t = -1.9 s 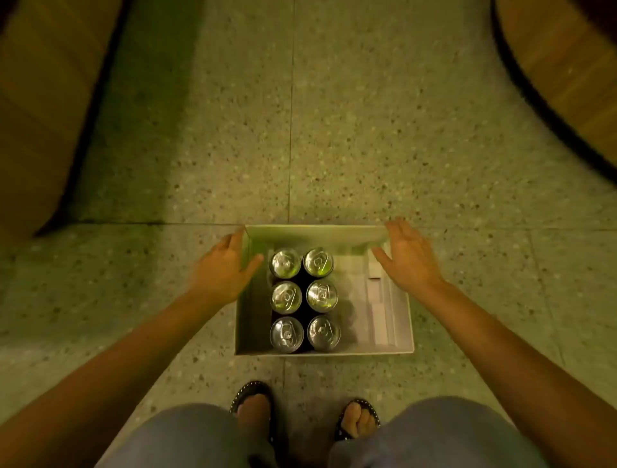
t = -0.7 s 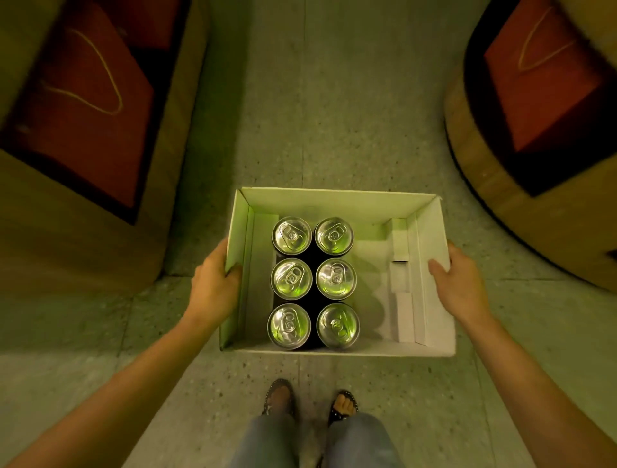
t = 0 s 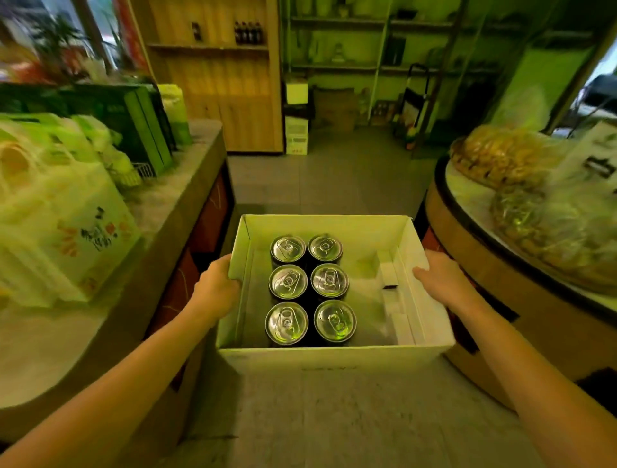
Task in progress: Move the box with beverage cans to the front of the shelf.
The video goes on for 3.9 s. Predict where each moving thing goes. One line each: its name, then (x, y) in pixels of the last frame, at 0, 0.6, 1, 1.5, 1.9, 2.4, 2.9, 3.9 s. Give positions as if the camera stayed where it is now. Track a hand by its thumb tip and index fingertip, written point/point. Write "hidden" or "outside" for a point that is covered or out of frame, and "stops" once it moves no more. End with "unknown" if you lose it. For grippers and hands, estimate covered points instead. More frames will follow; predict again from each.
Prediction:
white cardboard box: (333, 292) (327, 179) (311, 133) (291, 98) (280, 78) (250, 70) (220, 65) (183, 73)
black Pepsi can: (289, 254) (297, 154) (287, 119) (274, 89) (264, 73) (236, 68) (207, 64) (177, 73)
black Pepsi can: (325, 254) (321, 154) (305, 117) (288, 89) (275, 72) (246, 66) (215, 62) (184, 73)
black Pepsi can: (289, 287) (299, 168) (291, 126) (276, 93) (267, 76) (239, 71) (210, 66) (175, 73)
black Pepsi can: (329, 286) (326, 168) (310, 125) (290, 93) (278, 74) (249, 68) (219, 63) (182, 73)
black Pepsi can: (287, 324) (301, 181) (294, 134) (277, 96) (270, 79) (242, 73) (213, 68) (173, 73)
black Pepsi can: (335, 322) (330, 180) (315, 130) (292, 94) (282, 75) (252, 69) (222, 64) (180, 72)
left hand: (239, 276)/(246, 255) (263, 167)/(261, 157) (262, 128)/(261, 123) (256, 97)/(254, 93) (251, 80)/(247, 77) (224, 70)/(221, 69) (198, 67)/(196, 66) (165, 75)/(167, 73)
right hand: (413, 263)/(409, 258) (381, 158)/(378, 162) (348, 118)/(347, 120) (320, 91)/(319, 94) (301, 71)/(300, 74) (267, 64)/(265, 66) (236, 62)/(235, 63) (201, 74)/(204, 75)

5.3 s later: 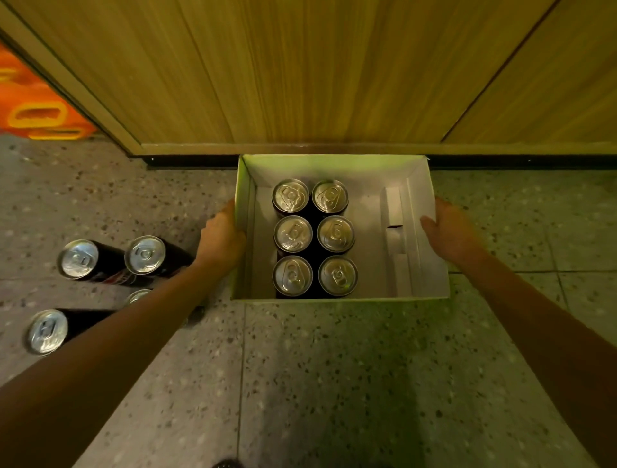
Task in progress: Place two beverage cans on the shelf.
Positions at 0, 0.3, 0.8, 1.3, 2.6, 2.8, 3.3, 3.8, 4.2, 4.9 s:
black Pepsi can: (292, 200) (294, 196) (294, 193) (295, 180) hidden hidden hidden hidden hidden hidden
black Pepsi can: (329, 200) (331, 196) (330, 195) (338, 181) hidden hidden hidden hidden hidden hidden
left hand: (235, 228)/(241, 206) (255, 215)/(229, 179) (307, 213)/(302, 176) (318, 194)/(305, 161) unknown
right hand: (422, 215)/(426, 201) (417, 195)/(447, 167) (317, 214)/(315, 172) (322, 194)/(329, 156) unknown

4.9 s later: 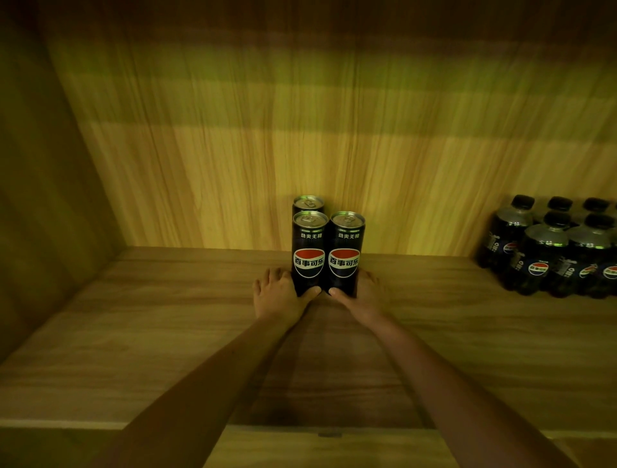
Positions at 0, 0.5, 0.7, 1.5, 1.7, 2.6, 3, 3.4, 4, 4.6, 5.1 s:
black Pepsi can: outside outside outside outside outside outside outside outside outside outside (310, 317)
black Pepsi can: outside outside outside outside outside outside outside outside outside outside (360, 311)
left hand: (318, 285)/(289, 264) (310, 299)/(271, 263) (289, 312)/(252, 259) outside outside outside outside outside outside outside/(239, 433) (345, 282)/(314, 254)
right hand: (327, 289)/(346, 273) (342, 294)/(375, 258) (348, 296)/(363, 256) outside outside outside outside outside outside outside/(316, 416) (338, 294)/(352, 258)

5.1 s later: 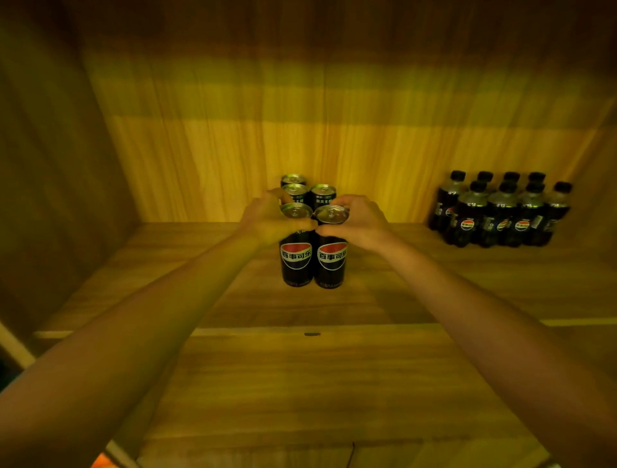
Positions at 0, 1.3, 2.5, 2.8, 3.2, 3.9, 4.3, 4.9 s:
black Pepsi can: (296, 246) (295, 237) (297, 220) stops
black Pepsi can: (331, 247) (328, 237) (330, 217) stops
left hand: (319, 224)/(298, 208) (301, 261)/(280, 243) (256, 272)/(235, 229) (190, 352)/(175, 290) (155, 444)/(143, 374) outside outside outside
right hand: (314, 232)/(325, 211) (313, 262)/(336, 254) (273, 265)/(296, 213) (224, 348)/(258, 283) (204, 447)/(235, 372) outside outside outside

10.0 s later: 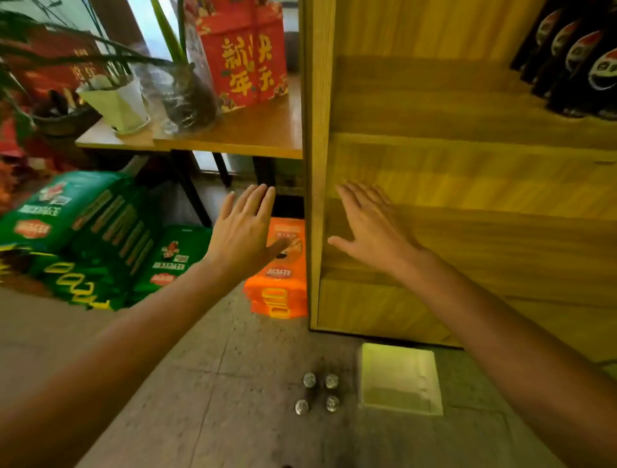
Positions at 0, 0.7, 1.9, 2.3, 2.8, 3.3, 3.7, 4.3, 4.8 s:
black Pepsi can: (310, 382) (310, 382) (326, 349) (393, 237) (559, 39) outside (507, 4) (478, 37) (473, 39)
black Pepsi can: (332, 383) (332, 383) (353, 350) (448, 253) (606, 75) (563, 5) (533, 22) (506, 50) (502, 49)
left hand: (294, 236)/(273, 180) (310, 360)/(302, 333) (333, 352)/(328, 323) (402, 240)/(390, 185) (561, 43)/outside (529, 1)/outside (515, 7)/outside (465, 94)/(442, 71) (454, 90)/(434, 70)
right hand: (326, 235)/(338, 177) (327, 361)/(330, 339) (349, 354)/(351, 327) (437, 245)/(465, 178) (573, 38)/(603, 5) outside (517, 1)/outside (480, 97)/(495, 76) (482, 92)/(498, 74)

